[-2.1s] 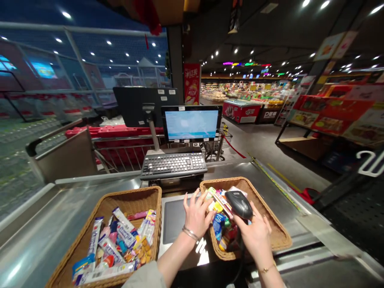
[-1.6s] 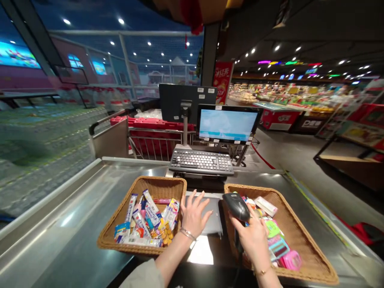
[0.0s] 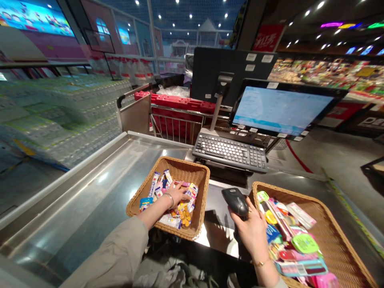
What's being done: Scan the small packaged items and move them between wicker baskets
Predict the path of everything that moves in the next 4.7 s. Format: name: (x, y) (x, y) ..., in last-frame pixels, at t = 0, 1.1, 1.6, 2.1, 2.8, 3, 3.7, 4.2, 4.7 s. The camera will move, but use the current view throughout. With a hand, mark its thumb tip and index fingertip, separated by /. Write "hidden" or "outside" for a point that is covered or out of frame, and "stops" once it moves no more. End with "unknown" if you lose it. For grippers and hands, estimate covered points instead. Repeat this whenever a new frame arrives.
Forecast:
black handheld barcode scanner: (235, 202) (241, 204) (244, 204) (245, 205) (245, 206) (245, 207) (247, 209) (254, 210) (267, 215)
yellow and orange blister pack: (184, 214) (192, 189) (198, 175) (215, 176) (224, 176) (226, 177) (230, 177) (233, 179) hidden
left hand: (179, 213)/(190, 200) (185, 194)/(190, 181) (190, 180)/(193, 167) (207, 181)/(209, 168) (216, 182)/(217, 170) (217, 182)/(219, 169) (221, 182)/(223, 170) (223, 183)/(225, 170) unknown
right hand: (231, 210)/(233, 207) (237, 212)/(238, 209) (241, 214)/(241, 210) (242, 216)/(241, 210) (244, 218)/(241, 214) (245, 220)/(242, 212) (248, 222)/(244, 220) (253, 222)/(250, 214) (262, 225)/(262, 217)

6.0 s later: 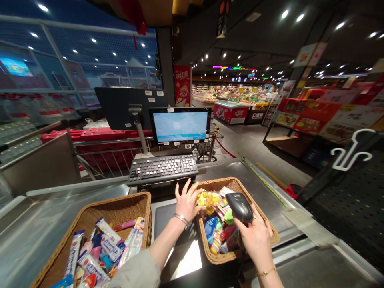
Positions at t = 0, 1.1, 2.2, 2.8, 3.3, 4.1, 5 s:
black handheld barcode scanner: (239, 206) (252, 204) (204, 203) (176, 210) (164, 217) (159, 219) (165, 216)
yellow and orange blister pack: (208, 199) (223, 201) hidden (221, 205) stops
left hand: (203, 204)/(203, 191) (219, 201)/(220, 189) (172, 207)/(173, 197) (134, 225)/(136, 212) (110, 242)/(114, 227) (84, 276)/(97, 257) (90, 250)/(91, 257)
right hand: (235, 215)/(237, 214) (248, 211)/(249, 209) (200, 210)/(203, 205) (171, 220)/(176, 216) (159, 228)/(164, 222) (153, 230)/(158, 224) (159, 227)/(165, 221)

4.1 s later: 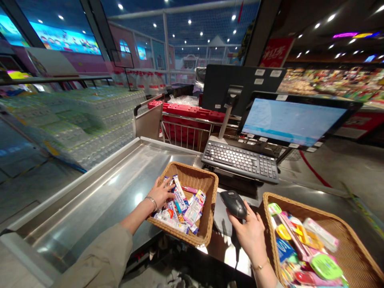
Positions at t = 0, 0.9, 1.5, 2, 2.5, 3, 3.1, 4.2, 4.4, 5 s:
black handheld barcode scanner: (233, 205) (240, 206) (245, 209) (244, 210) (246, 210) (246, 210) (247, 210) (249, 211) (250, 212) (252, 213)
slim white and blue packet: (173, 210) (173, 210) (179, 195) (181, 199) (186, 196) (186, 196) (186, 192) (228, 182) (231, 183) (235, 185)
left hand: (168, 205)/(175, 199) (172, 191)/(173, 196) (178, 183)/(179, 185) (172, 196)/(176, 195) (187, 198)/(180, 194) (182, 200)/(180, 194) (182, 195)/(180, 191) (218, 184)/(217, 181) (222, 186)/(220, 183) (226, 187)/(224, 184)
right hand: (229, 212)/(230, 208) (235, 213)/(237, 210) (241, 216)/(241, 212) (240, 218)/(241, 214) (241, 218)/(242, 214) (242, 217)/(242, 214) (243, 217)/(243, 214) (247, 222)/(246, 216) (248, 224)/(247, 218) (249, 226)/(248, 221)

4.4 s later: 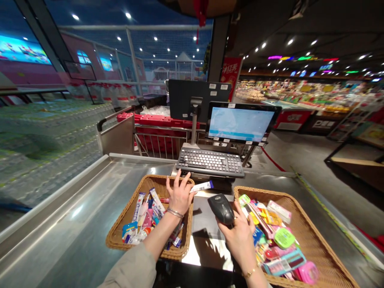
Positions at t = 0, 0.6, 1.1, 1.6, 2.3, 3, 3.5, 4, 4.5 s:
black handheld barcode scanner: (221, 210) (223, 210) (222, 211) (236, 209) (269, 217) (304, 235) (326, 249) (331, 251) (312, 234)
slim white and blue packet: (202, 186) (205, 188) (205, 187) (212, 187) (232, 194) (252, 209) (260, 233) hidden hidden
left hand: (195, 191)/(194, 188) (199, 191)/(197, 188) (200, 191)/(198, 188) (206, 191)/(204, 187) (225, 195)/(224, 191) (243, 206)/(244, 202) (257, 222)/(257, 221) (262, 229)/(264, 231) (256, 225)/(261, 216)
right hand: (220, 221)/(219, 216) (221, 223)/(221, 218) (221, 223)/(220, 220) (234, 219)/(235, 213) (262, 225)/(265, 224) (299, 243)/(298, 242) (320, 255)/(318, 251) (322, 255)/(322, 255) (306, 240)/(304, 240)

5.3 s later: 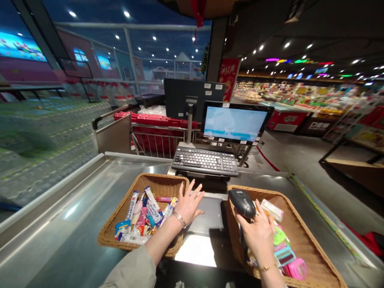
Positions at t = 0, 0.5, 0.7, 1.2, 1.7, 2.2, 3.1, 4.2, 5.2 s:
black handheld barcode scanner: (242, 203) (219, 205) (214, 206) (212, 208) (218, 210) (221, 209) (211, 204) (206, 204) (210, 209)
pink and white blister pack: (169, 211) (169, 211) (169, 211) (169, 211) (169, 211) (168, 222) (166, 201) (182, 188) (190, 188)
left hand: (205, 213)/(206, 193) (178, 213)/(177, 195) (168, 213)/(169, 196) (164, 212)/(169, 201) (174, 212)/(177, 214) (177, 213)/(176, 214) (160, 202)/(166, 192) (176, 192)/(179, 179) (184, 193)/(187, 179)
right hand: (238, 211)/(240, 207) (216, 213)/(218, 209) (211, 213)/(213, 211) (208, 216)/(212, 213) (213, 218)/(217, 216) (215, 216)/(218, 216) (207, 212)/(210, 210) (206, 215)/(204, 209) (210, 221)/(209, 216)

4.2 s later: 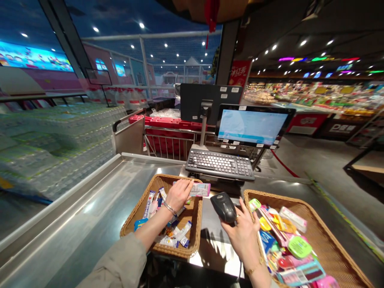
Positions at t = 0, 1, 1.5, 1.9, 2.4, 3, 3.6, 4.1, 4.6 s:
black handheld barcode scanner: (224, 207) (228, 213) (239, 213) (253, 217) (282, 227) (327, 255) outside outside outside
pink and white blister pack: (199, 190) (208, 190) (215, 190) (228, 193) (249, 198) (272, 214) (298, 233) (319, 247) (324, 233)
left hand: (192, 193)/(195, 181) (200, 194)/(204, 181) (207, 194)/(210, 181) (218, 193)/(222, 182) (232, 193)/(242, 185) (254, 203)/(265, 200) (279, 225)/(290, 218) (299, 233)/(313, 231) (295, 222)/(312, 216)
right hand: (224, 218)/(222, 212) (229, 225)/(227, 220) (239, 223)/(239, 216) (252, 226)/(254, 217) (278, 235)/(283, 229) (321, 262)/(320, 264) outside outside outside

